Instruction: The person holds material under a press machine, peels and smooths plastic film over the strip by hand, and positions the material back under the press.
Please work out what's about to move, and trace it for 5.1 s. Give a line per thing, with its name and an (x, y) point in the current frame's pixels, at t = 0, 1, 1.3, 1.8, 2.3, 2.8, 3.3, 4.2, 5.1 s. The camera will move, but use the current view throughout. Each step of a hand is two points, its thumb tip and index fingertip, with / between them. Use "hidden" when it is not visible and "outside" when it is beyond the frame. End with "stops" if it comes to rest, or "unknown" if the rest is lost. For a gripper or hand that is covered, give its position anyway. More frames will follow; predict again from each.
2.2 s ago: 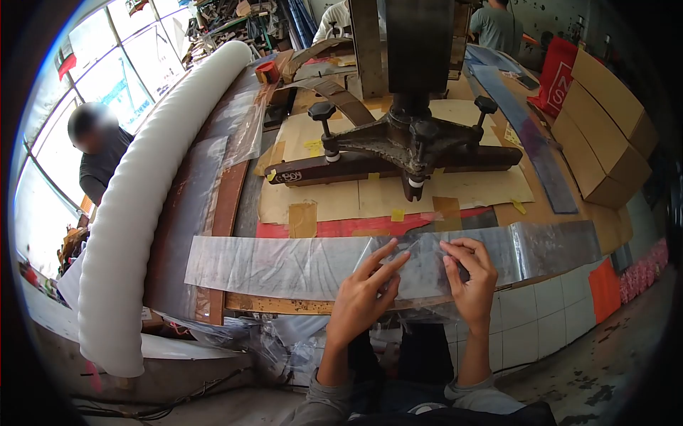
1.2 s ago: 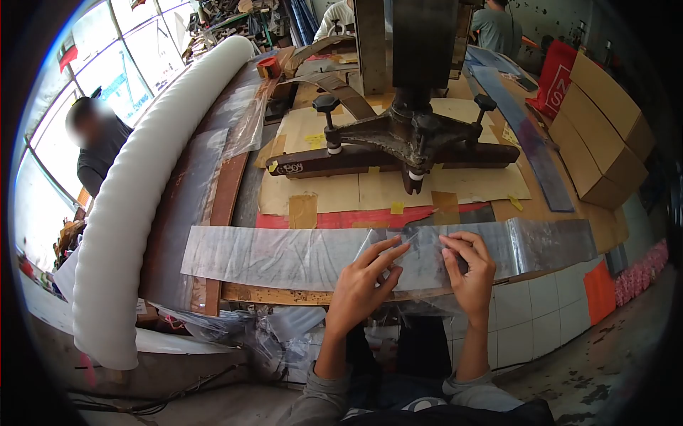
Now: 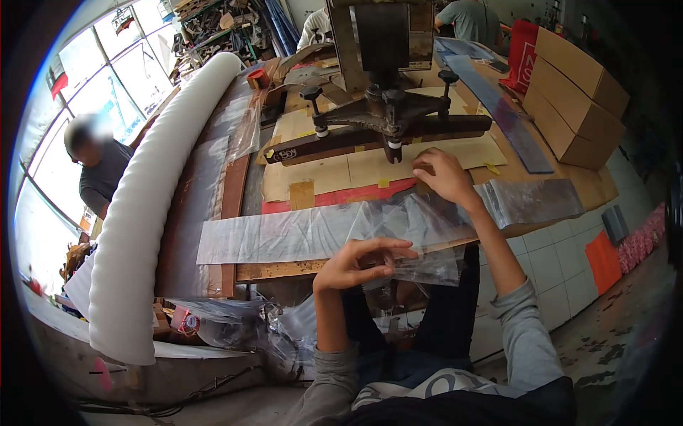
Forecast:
left hand: (392, 273)/(407, 242) (395, 276)/(411, 241) (397, 261)/(407, 229) (396, 254)/(406, 224) (395, 254)/(405, 226) (394, 252)/(402, 225) stops
right hand: (416, 172)/(416, 165) (417, 191)/(417, 179) (401, 186)/(400, 170) (402, 178)/(396, 163) (400, 175)/(398, 166) (404, 185)/(407, 174) (403, 182)/(405, 178) stops

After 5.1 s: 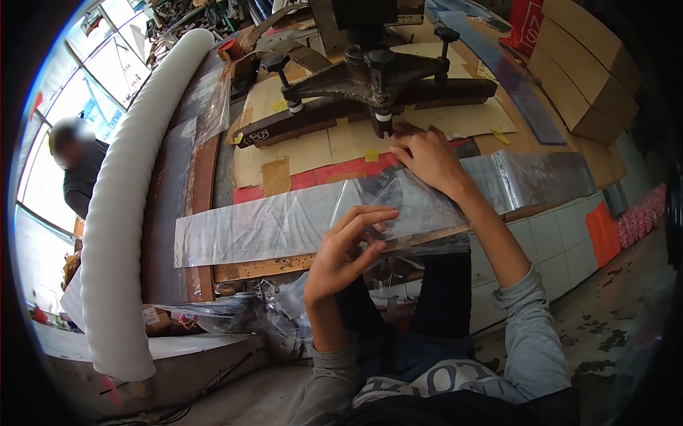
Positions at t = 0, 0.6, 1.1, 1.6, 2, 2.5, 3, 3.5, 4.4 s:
right hand: (394, 150)/(401, 150) (395, 150)/(400, 145) (393, 149)/(401, 149) (393, 150)/(397, 142) (403, 133)/(408, 137) (404, 140)/(410, 143) stops

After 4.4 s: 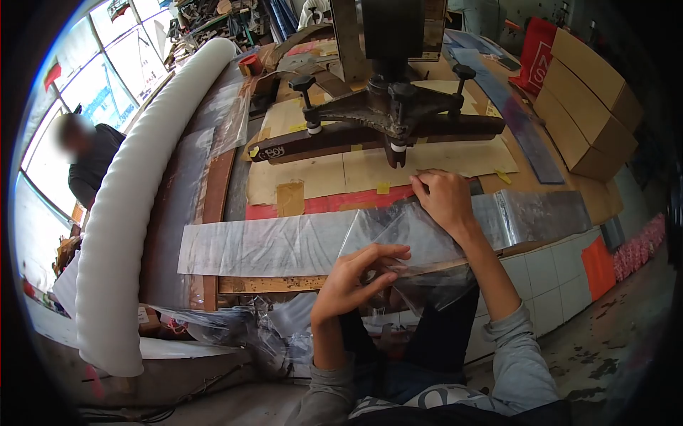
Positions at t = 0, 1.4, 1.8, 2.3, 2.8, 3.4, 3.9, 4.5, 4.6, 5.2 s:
clear plastic film sleeve: (416, 241) (462, 285) (451, 312) hidden hidden hidden hidden hidden hidden hidden
clear plastic film sleeve: hidden hidden (429, 236) (431, 229) (429, 232) (420, 239) (449, 276) (413, 241) stops
left hand: (394, 276)/(403, 249) (392, 327)/(412, 318) (258, 270)/(258, 255) (226, 233)/(206, 220) (204, 236)/(183, 233) (187, 249)/(178, 256) (495, 215)/(488, 209) (427, 282)/(429, 250) (428, 284)/(429, 253) (396, 263)/(412, 233)
right hand: (413, 178)/(419, 180) (550, 292)/(564, 274) (570, 268)/(569, 264) (579, 200)/(575, 187) (579, 199)/(577, 190) (580, 196)/(580, 190) (465, 242)/(455, 198) (437, 222)/(442, 207) (437, 222)/(440, 212) (426, 192)/(427, 193)

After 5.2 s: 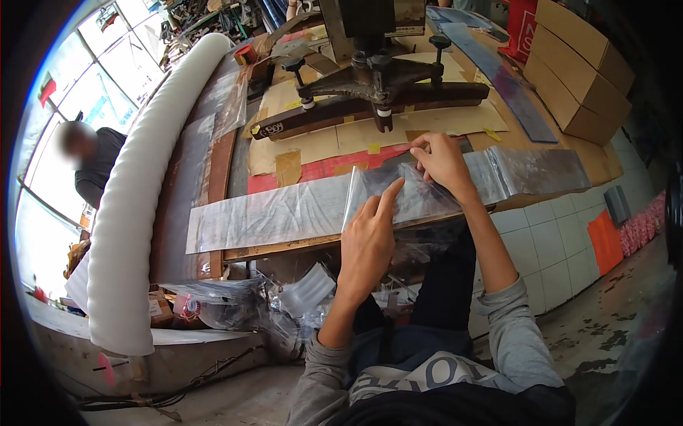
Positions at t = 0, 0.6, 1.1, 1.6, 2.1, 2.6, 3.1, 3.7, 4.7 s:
left hand: (387, 213)/(398, 182) (380, 203)/(390, 175) (386, 196)/(393, 177) (385, 197)/(392, 178) (386, 197)/(392, 178) (387, 198)/(394, 178) (385, 196)/(392, 177) (385, 193)/(388, 173) (385, 192)/(383, 168)
right hand: (413, 149)/(415, 151) (410, 143)/(410, 145) (405, 142)/(406, 142) (406, 141)/(407, 142) (405, 142)/(406, 141) (405, 142)/(405, 141) (405, 141)/(405, 140) (403, 140)/(403, 140) (412, 148)/(413, 139)

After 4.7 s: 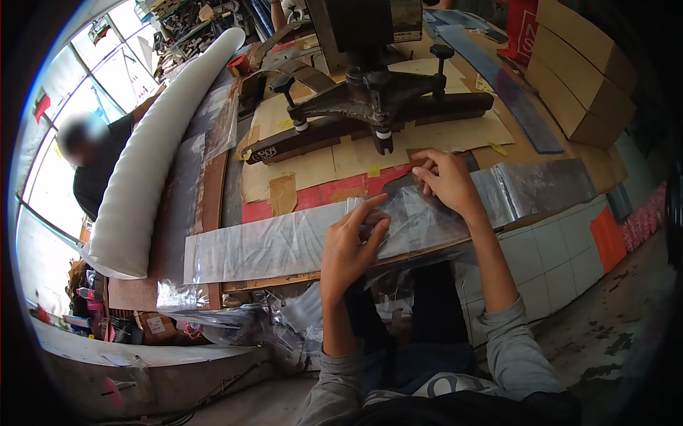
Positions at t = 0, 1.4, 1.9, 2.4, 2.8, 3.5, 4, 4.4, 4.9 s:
left hand: (386, 222)/(384, 197) (385, 256)/(402, 236) (387, 264)/(404, 245) (383, 241)/(395, 217) (380, 234)/(392, 211) (379, 232)/(391, 211) (377, 223)/(383, 201) (378, 221)/(378, 194) (389, 214)/(398, 199)
right hand: (414, 170)/(415, 159) (415, 157)/(416, 142) (434, 157)/(426, 141) (413, 166)/(401, 157) (425, 157)/(420, 143) (425, 172)/(419, 161) (411, 182)/(408, 173) (407, 187)/(411, 172) (400, 190)/(414, 171)

